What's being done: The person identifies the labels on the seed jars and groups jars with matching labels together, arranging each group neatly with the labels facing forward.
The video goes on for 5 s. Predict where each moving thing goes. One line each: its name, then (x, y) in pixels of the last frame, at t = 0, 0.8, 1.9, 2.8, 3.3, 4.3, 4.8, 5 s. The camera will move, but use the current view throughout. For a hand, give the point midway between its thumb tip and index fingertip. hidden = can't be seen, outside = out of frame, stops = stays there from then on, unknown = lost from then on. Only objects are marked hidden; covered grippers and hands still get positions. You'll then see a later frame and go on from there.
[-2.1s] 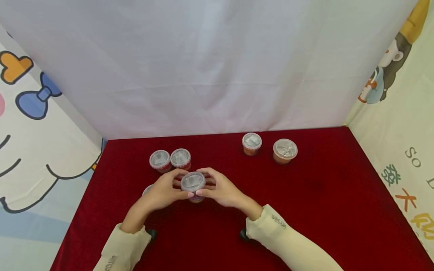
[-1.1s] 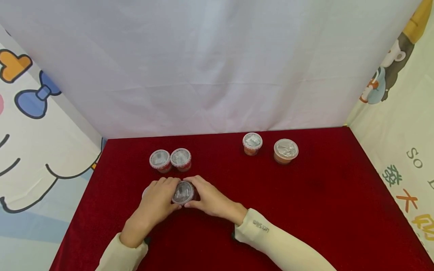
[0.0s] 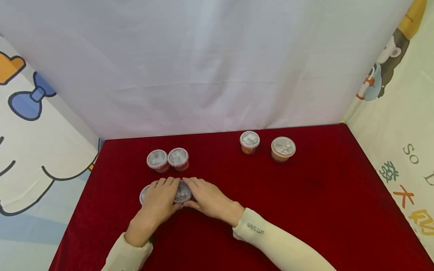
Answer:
small clear seed jar with yellow label: (250, 142) (250, 142) (250, 142) (250, 142) (249, 141) (250, 150) (248, 160) (248, 162)
left hand: (181, 189) (211, 177) (234, 156) (235, 142) (237, 140) (237, 147) (238, 152) (239, 153)
right hand: (183, 188) (207, 180) (245, 157) (249, 145) (249, 142) (248, 145) (246, 153) (246, 154)

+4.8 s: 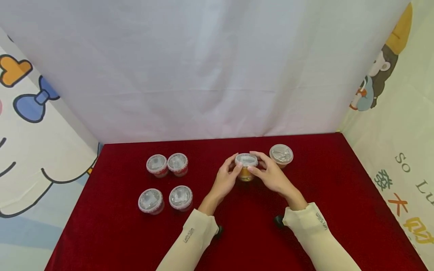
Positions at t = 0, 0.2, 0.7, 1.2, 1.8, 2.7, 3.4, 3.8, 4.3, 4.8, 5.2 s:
small clear seed jar with yellow label: (246, 166) (246, 167) (244, 167) (243, 171) (242, 174) stops
left hand: (237, 157) (238, 158) (236, 159) (235, 161) (234, 165) stops

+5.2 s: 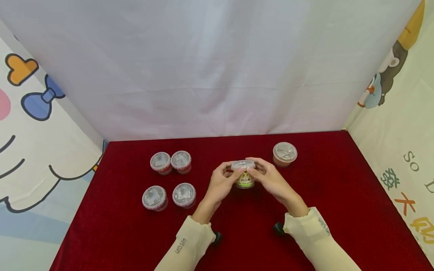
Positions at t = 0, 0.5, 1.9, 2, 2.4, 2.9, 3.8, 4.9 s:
small clear seed jar with yellow label: (243, 174) (242, 170) (219, 156) (218, 157) (214, 156) (212, 158) stops
left hand: (237, 164) (235, 163) (215, 154) (214, 154) (210, 157) (206, 158) (213, 154) (246, 162)
right hand: (242, 162) (240, 161) (218, 152) (217, 153) (212, 154) (209, 156) (216, 153) (252, 148)

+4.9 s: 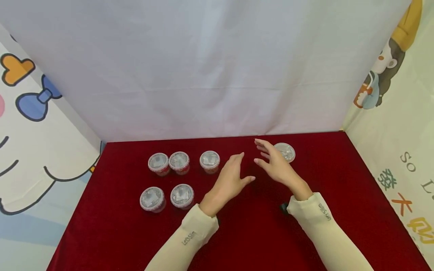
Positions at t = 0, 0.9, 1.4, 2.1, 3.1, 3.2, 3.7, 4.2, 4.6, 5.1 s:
wide clear seed jar with yellow label: (285, 153) (285, 153) (285, 153) (285, 153) (283, 154) (284, 154) (284, 158) (279, 162) (275, 164) (273, 165)
left hand: (244, 163) (255, 158) (263, 154) (267, 154) (272, 154) (272, 154) (270, 155) (267, 156) (266, 157) (263, 158)
right hand: (250, 149) (276, 149) (284, 152) (284, 153) (282, 153) (282, 153) (282, 154) (278, 156) (275, 157) (272, 158)

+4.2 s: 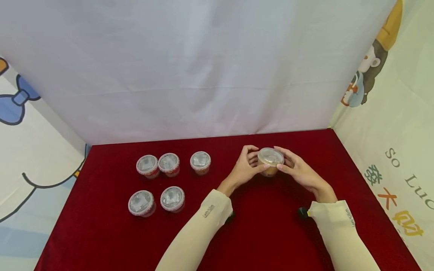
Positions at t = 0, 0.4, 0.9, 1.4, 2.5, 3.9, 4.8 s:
wide clear seed jar with yellow label: (270, 161) (266, 163) (263, 164) (259, 167) (253, 174) (248, 175) (246, 174)
left hand: (258, 155) (257, 157) (255, 158) (250, 158) (244, 164) (240, 164) (236, 162)
right hand: (269, 155) (266, 156) (263, 157) (260, 157) (252, 163) (249, 162) (247, 161)

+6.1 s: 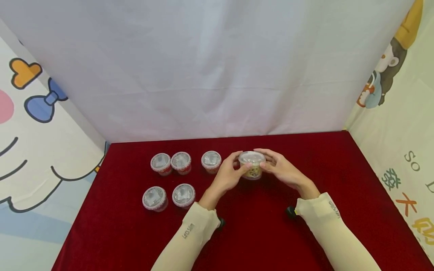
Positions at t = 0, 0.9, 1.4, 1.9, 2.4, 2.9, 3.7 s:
wide clear seed jar with yellow label: (252, 165) (247, 161) (244, 159) (239, 156) (238, 157) stops
left hand: (242, 156) (236, 152) (233, 151) (231, 152) (230, 157) (226, 160) (227, 159)
right hand: (252, 155) (247, 152) (244, 150) (240, 151) (237, 153) (234, 155) (234, 156)

